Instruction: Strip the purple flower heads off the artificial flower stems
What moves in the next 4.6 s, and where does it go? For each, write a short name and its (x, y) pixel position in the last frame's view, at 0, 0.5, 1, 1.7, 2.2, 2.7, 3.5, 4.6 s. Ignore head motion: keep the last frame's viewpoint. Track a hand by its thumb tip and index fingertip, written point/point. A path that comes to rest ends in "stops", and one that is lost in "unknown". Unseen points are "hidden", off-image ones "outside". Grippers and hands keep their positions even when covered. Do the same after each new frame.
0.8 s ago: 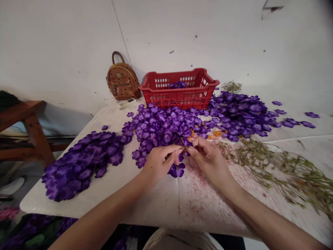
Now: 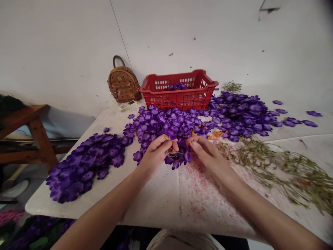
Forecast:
purple flower sprig: (178, 154) (178, 151) (173, 147) (178, 148) (179, 86) stops
bare green stem sprig: hidden hidden hidden hidden (247, 158) (202, 155) (196, 155) (178, 166)
left hand: (174, 141)/(176, 146) (175, 145)/(173, 142) (176, 145)/(173, 140) (172, 137)/(169, 136) (178, 78)/(172, 72) (189, 161)/(189, 166) (191, 150)/(189, 153) (181, 151)/(183, 149)
right hand: (189, 142)/(188, 146) (185, 153)/(183, 152) (192, 141)/(189, 141) (190, 144)/(189, 140) (242, 137)/(238, 137) (208, 164)/(201, 159) (211, 169)/(203, 160) (195, 145)/(197, 145)

